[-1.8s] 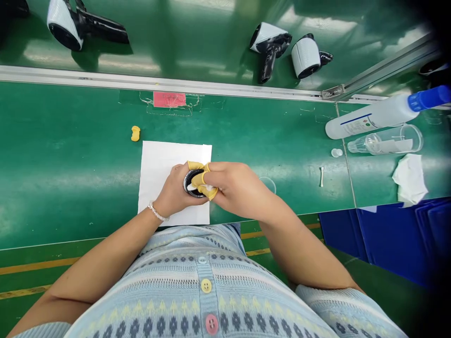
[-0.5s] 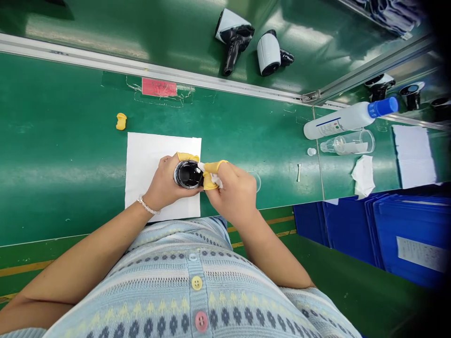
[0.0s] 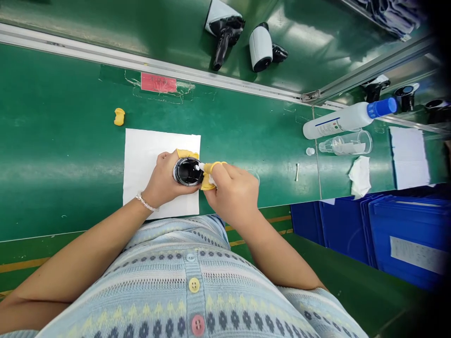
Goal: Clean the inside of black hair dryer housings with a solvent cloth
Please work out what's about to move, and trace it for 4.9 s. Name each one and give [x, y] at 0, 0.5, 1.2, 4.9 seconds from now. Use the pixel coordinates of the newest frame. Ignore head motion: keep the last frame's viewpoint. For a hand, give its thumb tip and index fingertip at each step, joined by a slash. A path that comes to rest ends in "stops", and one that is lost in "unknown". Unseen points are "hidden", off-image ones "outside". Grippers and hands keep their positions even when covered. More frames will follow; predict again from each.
white cleaning cloth: [208, 176] [208, 179] [201, 188] hidden
left hand: [200, 183]/[192, 163] [201, 182]/[192, 162] [198, 184]/[194, 162] [80, 21]/outside
right hand: [214, 175]/[208, 179] [218, 182]/[212, 184] [207, 189]/[207, 193] unknown

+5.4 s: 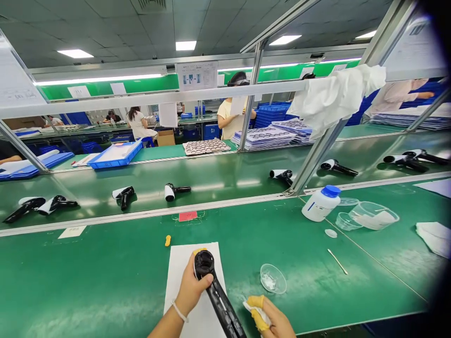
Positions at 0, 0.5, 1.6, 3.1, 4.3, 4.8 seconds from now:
white cleaning cloth: [255, 311] [312, 330] [289, 271] [228, 280] [233, 268] [240, 278]
black and white hair dryer housing: [213, 284] [219, 288] [222, 276] [218, 277] [222, 278] [223, 278]
left hand: [212, 274]/[206, 252] [219, 279]/[212, 254] [219, 275]/[208, 248] [229, 291]/[221, 263] stops
right hand: [256, 313]/[247, 306] [299, 302]/[288, 306] [292, 275]/[284, 270] [226, 279]/[227, 281] [233, 268]/[230, 269] [237, 273]/[241, 281]

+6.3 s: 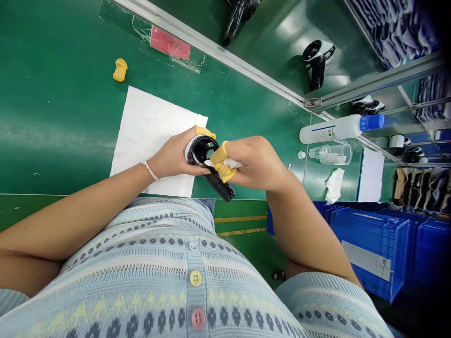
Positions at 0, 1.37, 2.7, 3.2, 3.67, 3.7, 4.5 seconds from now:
white cleaning cloth: [225, 163] [242, 208] hidden hidden hidden hidden [225, 183]
black and white hair dryer housing: [206, 158] [205, 164] outside outside stops
black and white hair dryer housing: [240, 14] [240, 14] [240, 14] hidden hidden [267, 9] [186, 178]
left hand: [209, 172]/[210, 139] [208, 174]/[207, 144] outside outside [253, 14]/outside unknown
right hand: [217, 167]/[224, 169] [237, 205]/[232, 202] unknown

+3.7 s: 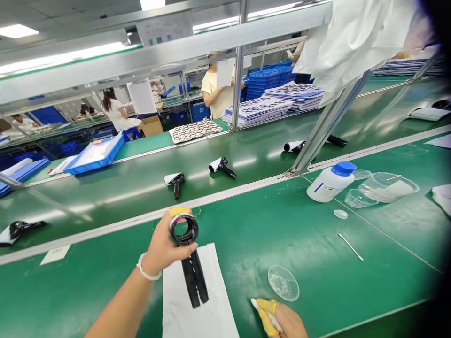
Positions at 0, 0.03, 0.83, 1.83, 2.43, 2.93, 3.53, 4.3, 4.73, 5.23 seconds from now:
white cleaning cloth: hidden hidden [270, 323] [218, 294] [217, 293] [225, 283] [218, 285] [219, 307] [231, 302] [224, 296]
black and white hair dryer housing: [187, 246] [190, 255] outside [216, 281] [220, 279] [225, 278] stops
left hand: [194, 239]/[187, 213] [197, 248]/[189, 220] outside/[194, 310] [225, 297]/[214, 272] [227, 295]/[215, 271] [228, 298]/[215, 270] [227, 293]/[214, 270] [227, 293]/[214, 270] [228, 295]/[213, 270] [230, 298]/[214, 269]

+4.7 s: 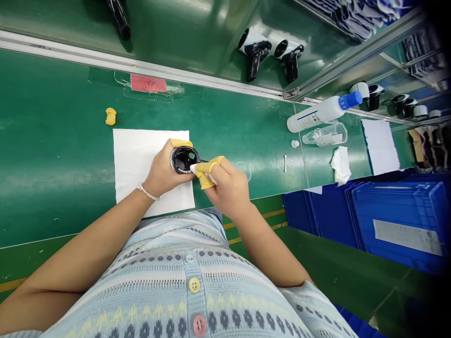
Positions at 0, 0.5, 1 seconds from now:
white cleaning cloth: [204, 174] [197, 169] [202, 155]
right hand: [202, 172]/[197, 172] [209, 163]/[195, 168] [215, 157]/[206, 160]

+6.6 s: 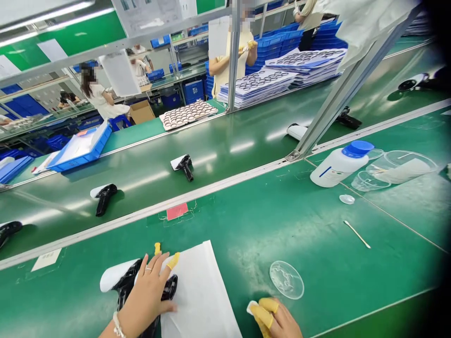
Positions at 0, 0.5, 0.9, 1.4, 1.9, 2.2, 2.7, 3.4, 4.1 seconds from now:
white cleaning cloth: [252, 308] [257, 309] [261, 310] [267, 311] outside [228, 330] outside [217, 325] [210, 331]
black and white hair dryer housing: [166, 289] [162, 293] [158, 296] [153, 300] stops
black and white hair dryer housing: [183, 165] [178, 168] [179, 180] [227, 317] [228, 331] [217, 318] [219, 316] [213, 312] [214, 313]
left hand: [169, 294]/[175, 260] [185, 166]/[177, 156] [186, 174]/[182, 168] [225, 315]/[210, 270] outside/[220, 295] [237, 337]/[220, 295] [236, 326]/[219, 293] [225, 311]/[216, 291] [236, 324]/[216, 293]

